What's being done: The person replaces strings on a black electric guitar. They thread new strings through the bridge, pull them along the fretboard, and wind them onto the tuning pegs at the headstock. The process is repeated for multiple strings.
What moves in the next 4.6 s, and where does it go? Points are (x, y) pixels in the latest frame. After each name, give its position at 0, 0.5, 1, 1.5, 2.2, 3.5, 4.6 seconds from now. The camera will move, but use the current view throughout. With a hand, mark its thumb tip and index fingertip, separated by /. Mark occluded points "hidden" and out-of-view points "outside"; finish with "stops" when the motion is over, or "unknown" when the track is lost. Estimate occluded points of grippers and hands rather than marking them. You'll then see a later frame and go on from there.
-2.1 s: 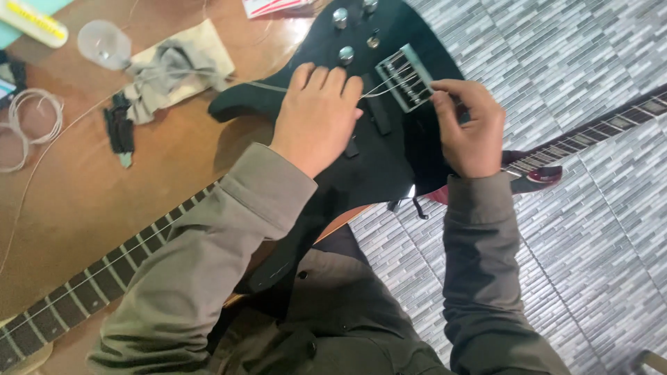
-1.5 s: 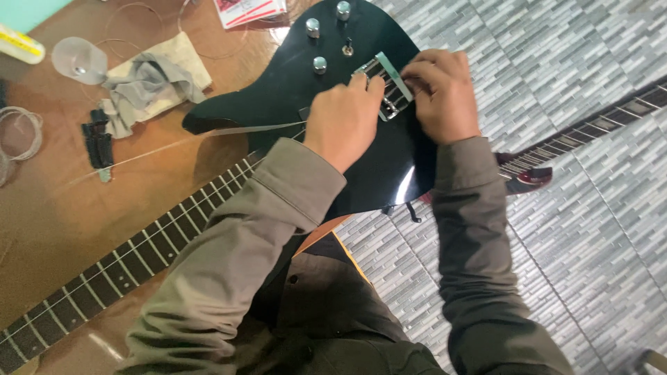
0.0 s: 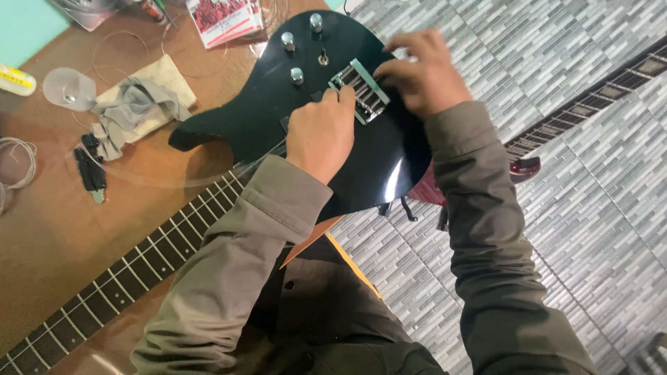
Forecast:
silver metal bass guitar string: (261, 159) (263, 147) (263, 137) (271, 154) (281, 143) (379, 69) (394, 54)
left hand: (340, 109)/(343, 95) (333, 111)/(339, 104) (334, 107)/(339, 105) (342, 112)/(339, 95) (347, 111)/(344, 107) (353, 90)/(367, 79) (368, 66)/(379, 71)
right hand: (390, 67)/(387, 64) (399, 70)/(392, 62) (381, 72)/(378, 72) (414, 51)/(405, 55) (387, 75)/(379, 70) (397, 39)/(414, 44) (401, 38)/(407, 53)

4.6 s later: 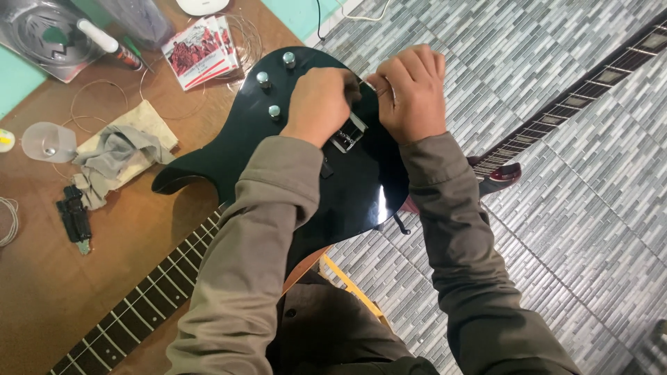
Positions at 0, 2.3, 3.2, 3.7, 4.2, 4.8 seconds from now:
silver metal bass guitar string: (367, 83) (110, 282) (168, 224) (75, 287) (160, 176) (111, 287)
left hand: (344, 95)/(355, 99) outside outside (12, 372)/(25, 363) outside (55, 334)/(72, 323)
right hand: (371, 71)/(379, 83) outside (238, 63)/(279, 43) (173, 213)/(121, 210) outside (165, 226)/(98, 187)

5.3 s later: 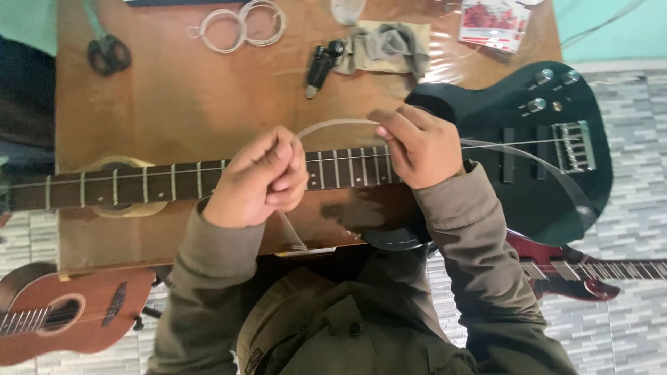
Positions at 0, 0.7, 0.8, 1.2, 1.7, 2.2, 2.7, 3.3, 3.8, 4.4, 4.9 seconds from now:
silver metal bass guitar string: (349, 122) (295, 173) (306, 146) (314, 180) (260, 158) (294, 166) (281, 174) (243, 178) (313, 215) (302, 210) (295, 203)
left hand: (286, 142)/(293, 163) (286, 151)/(297, 153) (301, 163)/(311, 160) (290, 170)/(311, 186) (211, 159)/(238, 177) (311, 194)/(306, 186) (281, 203)/(278, 216) (214, 214)/(238, 209) (303, 222)/(319, 238) (275, 213)/(295, 204) (275, 195)/(261, 205)
right hand: (378, 124)/(367, 118) (313, 192)/(311, 195) (305, 200)/(308, 203) (322, 147)/(329, 150) (329, 156)/(313, 150) (325, 197)/(323, 196) (321, 190)/(313, 183) (341, 170)/(332, 164) (307, 232)/(312, 205) (319, 188)/(323, 221) (316, 184)/(316, 215)

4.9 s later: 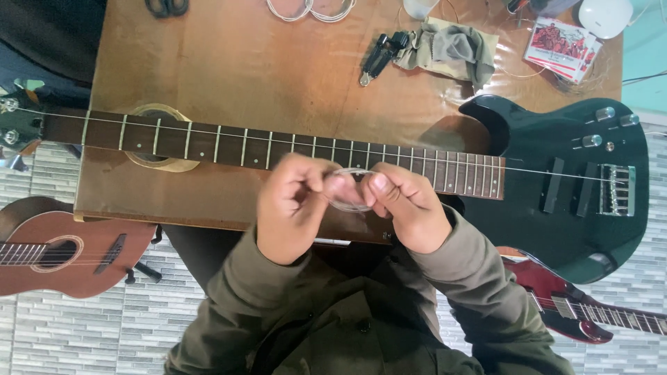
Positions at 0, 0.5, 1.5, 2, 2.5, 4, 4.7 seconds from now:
silver metal bass guitar string: (351, 190) (346, 189) (354, 175) (371, 179) (350, 173) outside outside
left hand: (336, 178)/(319, 185) (320, 197)/(319, 201) (340, 165)/(348, 156) (348, 223)/(345, 217) (336, 173)/(323, 144) (250, 139)/(243, 123) (248, 143)/(242, 120)
right hand: (375, 175)/(365, 207) (364, 177)/(362, 196) (385, 162)/(370, 196) (396, 154)/(383, 187) (372, 172)/(357, 200) outside (233, 4)/(234, 8)

